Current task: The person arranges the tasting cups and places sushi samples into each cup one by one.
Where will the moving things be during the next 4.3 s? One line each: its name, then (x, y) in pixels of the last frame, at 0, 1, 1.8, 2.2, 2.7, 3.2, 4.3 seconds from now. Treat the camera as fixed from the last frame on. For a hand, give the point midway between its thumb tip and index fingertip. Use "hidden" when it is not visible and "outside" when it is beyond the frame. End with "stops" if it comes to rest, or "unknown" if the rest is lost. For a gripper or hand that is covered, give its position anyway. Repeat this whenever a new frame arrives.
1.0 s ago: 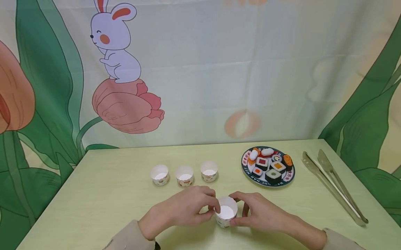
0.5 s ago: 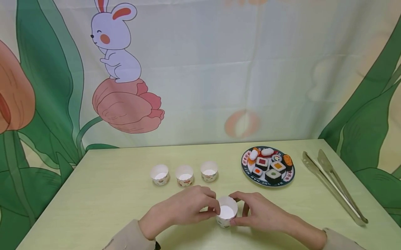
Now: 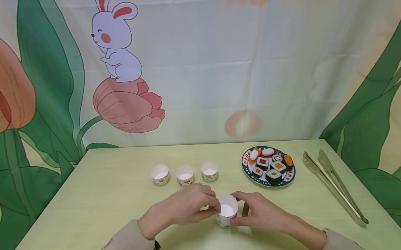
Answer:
white patterned paper cup: (227, 208) (228, 204) (227, 186) (224, 177) (225, 173) (229, 171) (232, 172)
left hand: (211, 203) (211, 197) (209, 183) (209, 176) (211, 171) (215, 169) (219, 168)

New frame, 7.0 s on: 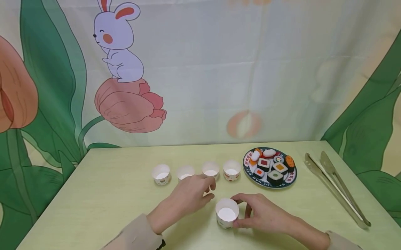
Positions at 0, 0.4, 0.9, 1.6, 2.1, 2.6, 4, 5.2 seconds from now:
white patterned paper cup: (227, 211) (227, 211) (227, 211) (225, 213) (226, 211) (226, 209) (205, 196) (168, 199)
left hand: (207, 185) (206, 192) (212, 203) (209, 209) (209, 207) (210, 202) (191, 192) (159, 194)

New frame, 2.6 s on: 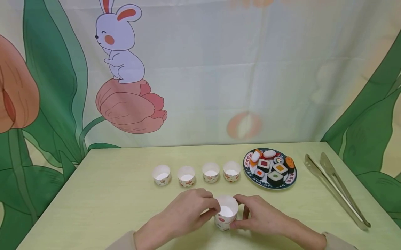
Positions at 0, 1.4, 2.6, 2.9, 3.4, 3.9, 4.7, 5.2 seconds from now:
white patterned paper cup: (226, 209) (206, 196) (168, 199) (163, 199) (158, 200) (155, 198) stops
left hand: (210, 202) (191, 193) (159, 194) (154, 195) (149, 195) (148, 196) (151, 189) (175, 198)

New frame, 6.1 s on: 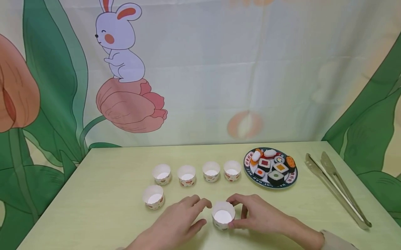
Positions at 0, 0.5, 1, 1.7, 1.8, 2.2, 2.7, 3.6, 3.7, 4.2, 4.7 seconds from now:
white patterned paper cup: (223, 214) (224, 215) (223, 215) (222, 216) (222, 216) (224, 216) (223, 211) (210, 199) (206, 197) (195, 197) (190, 201)
left hand: (203, 204) (209, 210) (208, 212) (208, 212) (208, 211) (209, 211) (209, 208) (197, 196) (195, 195) (185, 194) (179, 197)

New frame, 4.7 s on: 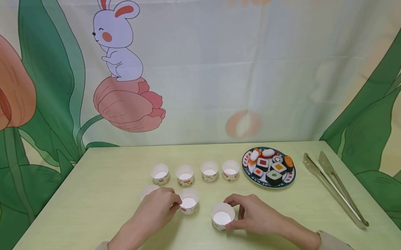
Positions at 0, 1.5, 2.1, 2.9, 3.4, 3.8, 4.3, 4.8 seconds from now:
left hand: (177, 197) (176, 189) (188, 196) (201, 203) (209, 208) (209, 213) stops

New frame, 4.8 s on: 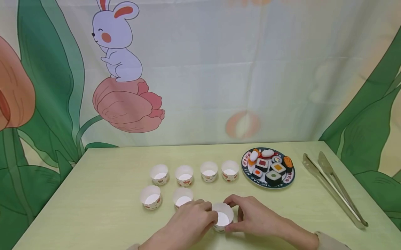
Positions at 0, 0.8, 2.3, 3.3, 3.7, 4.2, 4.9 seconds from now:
white patterned paper cup: (222, 216) (223, 216) (218, 200) (212, 193) (211, 196) stops
left hand: (208, 212) (207, 214) (205, 198) (198, 190) stops

